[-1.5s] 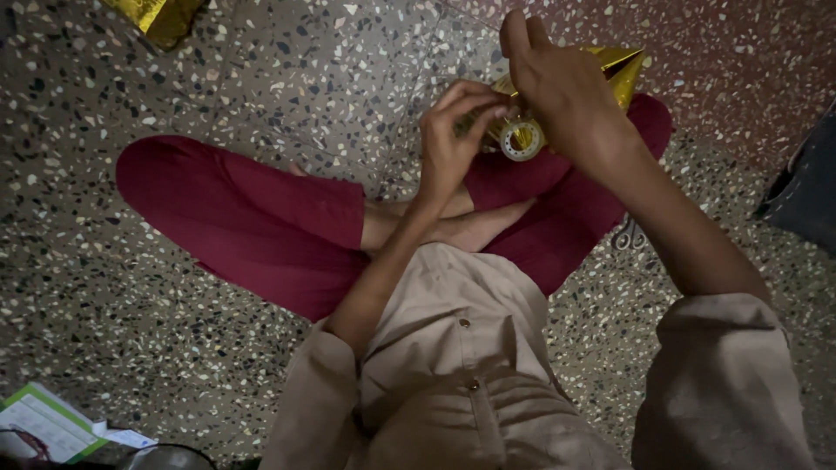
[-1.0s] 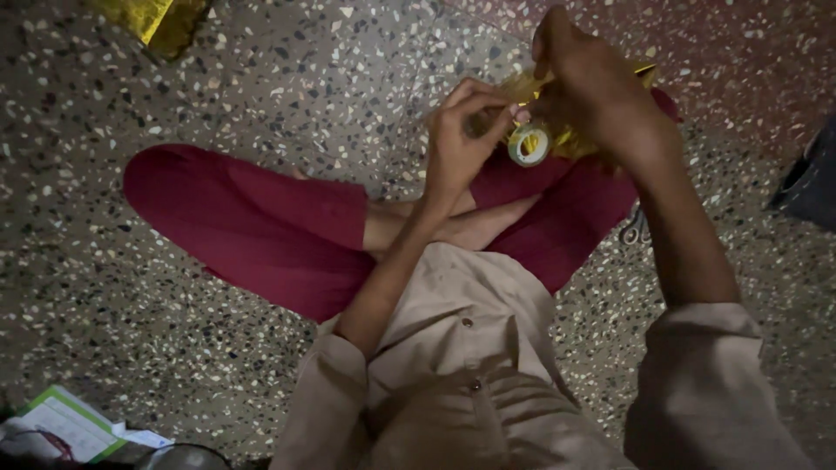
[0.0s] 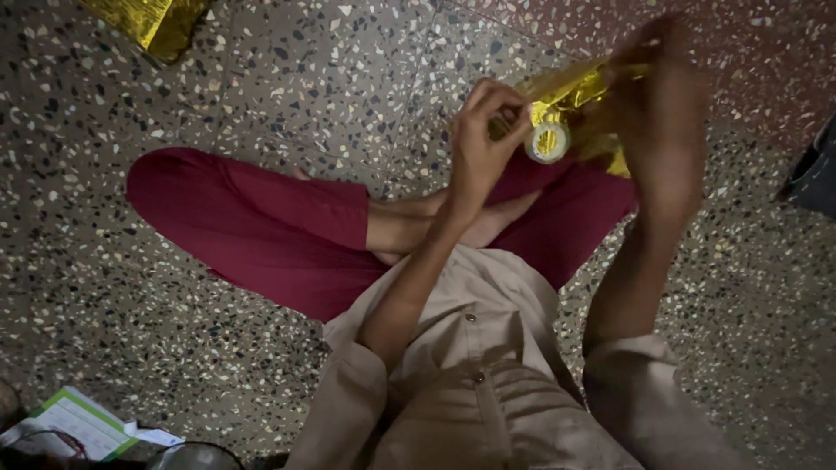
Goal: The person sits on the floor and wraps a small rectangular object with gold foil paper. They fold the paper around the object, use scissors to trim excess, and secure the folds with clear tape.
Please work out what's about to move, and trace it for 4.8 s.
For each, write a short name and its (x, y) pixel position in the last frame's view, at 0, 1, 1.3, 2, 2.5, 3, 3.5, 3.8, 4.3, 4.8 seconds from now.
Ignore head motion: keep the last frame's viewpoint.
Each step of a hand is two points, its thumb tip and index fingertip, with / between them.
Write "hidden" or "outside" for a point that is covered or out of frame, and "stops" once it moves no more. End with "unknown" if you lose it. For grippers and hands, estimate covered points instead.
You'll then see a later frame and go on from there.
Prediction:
box wrapped in gold foil: (575, 104) (589, 104) (592, 101) (590, 100) (604, 98) (609, 101) (612, 108) (613, 103) (583, 104) (562, 102)
small roll of clear tape: (547, 141) (570, 140) (566, 137) (563, 137) (579, 137) (583, 135) (583, 135) (583, 135) (554, 94) (552, 74)
scissors: (649, 210) (649, 210) (649, 210) (649, 210) (649, 210) (649, 210) (649, 210) (653, 199) (748, 194) (658, 122)
left hand: (528, 114)/(525, 107) (526, 109)/(525, 100) (524, 111)/(522, 106) (545, 115)/(532, 110) (559, 113)/(538, 98) (560, 114)/(542, 92) (557, 159)/(530, 104) (600, 174)/(560, 87) (562, 129)/(541, 32) (534, 105)/(577, 22)
right hand: (619, 68)/(640, 27) (580, 161)/(580, 126) (574, 162)/(566, 123) (572, 148)/(564, 114) (569, 149)/(600, 123) (592, 187)/(622, 169) (663, 237)/(674, 237) (648, 230)/(660, 233) (728, 218)/(721, 223) (716, 151)/(665, 180)

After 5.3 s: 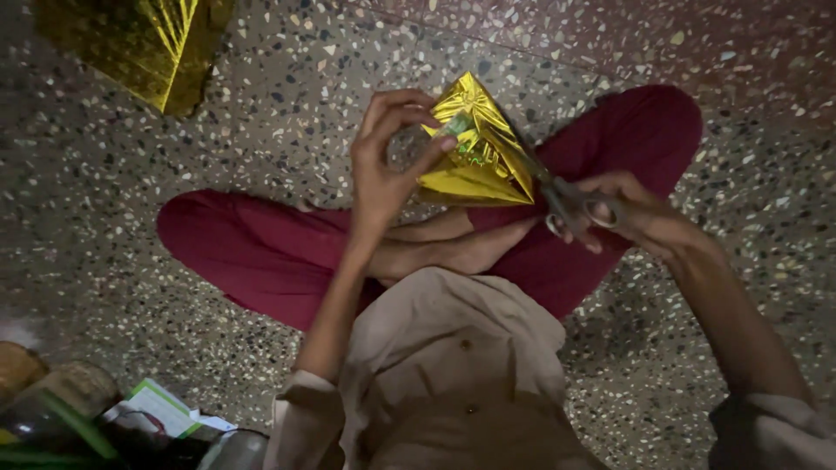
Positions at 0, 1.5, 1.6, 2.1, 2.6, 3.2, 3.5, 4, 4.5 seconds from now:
box wrapped in gold foil: (477, 150) (476, 151) (475, 152) (464, 155) (474, 161) (473, 167) (477, 165) (470, 171) (465, 167)
small roll of clear tape: (456, 128) (454, 129) (452, 131) (439, 127) (456, 140) (470, 151) (485, 147) (468, 159) (446, 152)
scissors: (551, 187) (524, 177) (528, 177) (698, 193) (676, 204) stops
left hand: (452, 140)/(436, 122) (447, 146)/(445, 137) (445, 145)/(443, 137) (430, 137)/(432, 129) (461, 161)/(448, 139) (457, 166)/(450, 129) (460, 159)/(457, 123) (454, 170)/(453, 123) (440, 165)/(432, 137)
right hand: (598, 210)/(567, 231) (548, 210)/(539, 203) (552, 211)/(543, 207) (690, 223)/(691, 221) (540, 168)/(554, 134) (495, 153)/(479, 139) (509, 144)/(496, 132) (486, 166)/(481, 149) (480, 144)/(472, 122)

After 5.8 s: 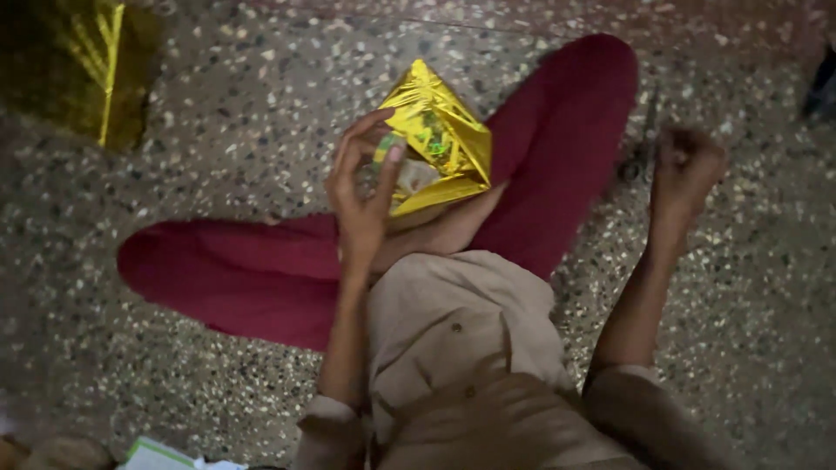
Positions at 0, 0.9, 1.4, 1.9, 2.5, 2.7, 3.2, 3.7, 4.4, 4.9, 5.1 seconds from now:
box wrapped in gold foil: (434, 141) (441, 131) (434, 134) (440, 135) (433, 132) (433, 132) (433, 132) (433, 132) (412, 133) (414, 125) (409, 124)
small roll of clear tape: (388, 150) (392, 138) (389, 146) (401, 147) (381, 158) (329, 151) (304, 144) stops
scissors: (643, 146) (650, 150) (545, 146) (515, 140) (561, 127) (643, 125) (639, 157) (583, 168) stops
left hand: (399, 148)/(391, 152) (402, 142)/(394, 110) (394, 156)/(387, 116) (405, 164)/(397, 115) (373, 163)/(382, 144) (319, 151)/(324, 138) (314, 140)/(300, 128) (396, 158)/(370, 52) (421, 184)/(361, 157) (422, 186)/(362, 150) (401, 155)/(359, 119)
right hand: (667, 132)/(669, 126) (640, 171)/(642, 173) (579, 159)/(571, 173) (549, 153)/(545, 162) (588, 142)/(579, 147) (650, 138)/(644, 139) (648, 185)/(652, 182) (502, 204)/(533, 134) (464, 163)/(455, 148) (419, 191)/(410, 169) (421, 186)/(410, 165)

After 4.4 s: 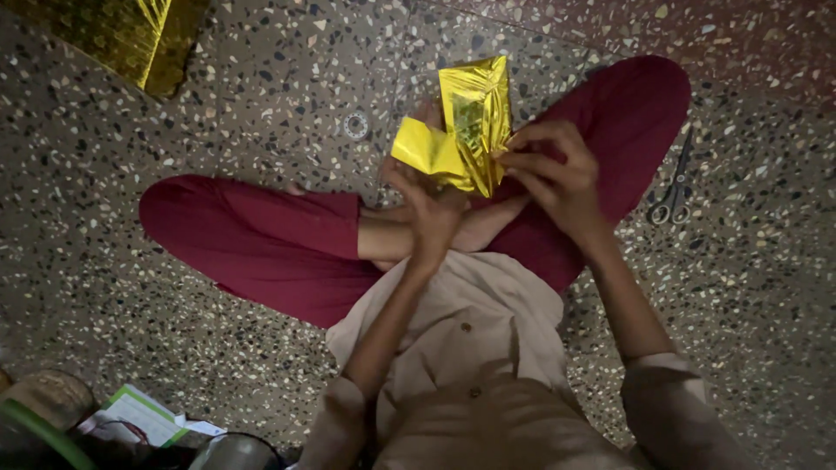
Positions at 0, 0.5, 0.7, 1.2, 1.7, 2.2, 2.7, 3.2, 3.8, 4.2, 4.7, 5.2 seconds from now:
box wrapped in gold foil: (464, 131) (471, 124) (467, 122) (485, 112) (485, 121) (480, 107) (466, 104) (468, 99) stops
left hand: (459, 183)/(404, 145) (464, 185)/(411, 139) (451, 151)/(416, 108) (453, 107)/(435, 48) (462, 107)/(443, 47) (454, 95)/(445, 87) (448, 101)/(437, 82) (456, 100)/(426, 70) (445, 98)/(430, 82) (454, 94)/(445, 82) (451, 97)/(436, 64) (446, 82)/(441, 62)
right hand: (510, 170)/(506, 154) (461, 190)/(458, 167) (466, 185)/(459, 163) (495, 131)/(497, 62) (468, 91)/(468, 83) (482, 109)/(488, 107) (479, 103)/(480, 108) (491, 104)/(494, 97) (487, 107)/(480, 102) (488, 104)/(484, 104) (486, 101)/(486, 105) (486, 106)/(498, 113)

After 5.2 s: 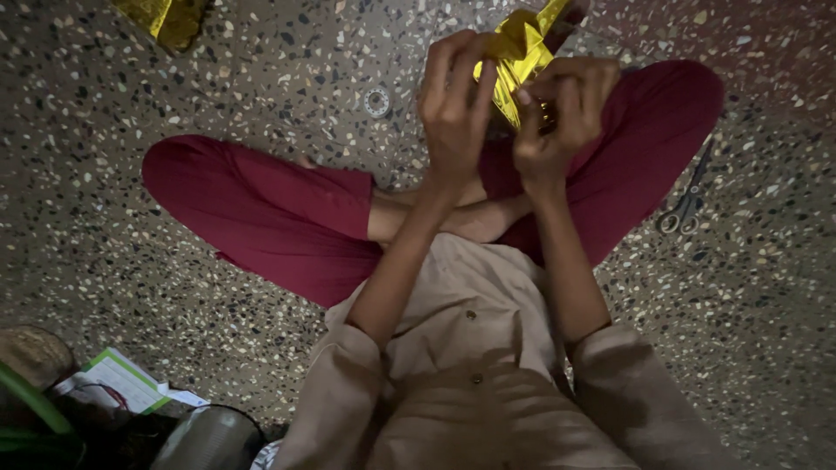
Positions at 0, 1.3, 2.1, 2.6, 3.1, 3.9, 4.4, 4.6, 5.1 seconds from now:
left hand: (488, 53)/(487, 30) (515, 90)/(506, 52) (518, 93)/(500, 52) (496, 76)/(486, 41) (514, 73)/(485, 44) (516, 70)/(501, 62) (516, 70)/(505, 54) (511, 66)/(500, 49) (510, 64)/(502, 49)
right hand: (524, 85)/(536, 93) (519, 63)/(530, 53) (521, 63)/(542, 74) (526, 58)/(544, 67) (523, 53)/(542, 66) (525, 49)/(540, 61) (552, 45)/(538, 65) (549, 59)/(564, 52) (524, 64)/outside

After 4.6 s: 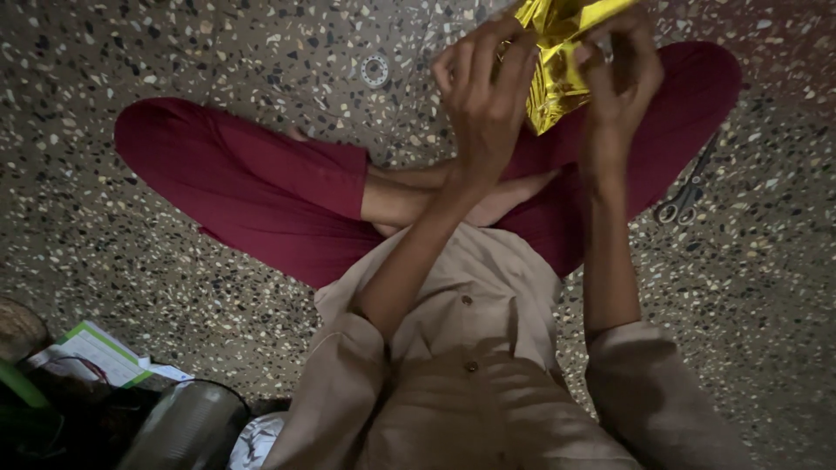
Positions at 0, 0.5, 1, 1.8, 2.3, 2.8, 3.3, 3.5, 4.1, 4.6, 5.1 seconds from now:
box wrapped in gold foil: (554, 63) (549, 62) (548, 63) (548, 62) (549, 63) (567, 66) (563, 49) (563, 54) (569, 43) (563, 40) (567, 36)
small roll of clear tape: (374, 68) (374, 68) (374, 68) (374, 68) (374, 68) (374, 68) (374, 68) (374, 68) (374, 68) (369, 46) (364, 25)
left hand: (534, 50)/(525, 31) (534, 48)/(527, 30) (530, 55)/(523, 41) (527, 69)/(533, 44) (550, 95)/(544, 49) (555, 107)/(558, 51) (554, 107)/(558, 54) (555, 109)/(560, 59) (558, 102)/(570, 45) (559, 96)/(560, 34) (560, 92)/(562, 32)
right hand: (577, 46)/(594, 39) (549, 49)/outside (555, 45)/outside (546, 44)/outside (558, 42)/outside (688, 24)/outside (599, 32)/(738, 2) (560, 38)/outside (471, 195)/(480, 169) (370, 86)/(387, 66) (383, 55)/(360, 44)

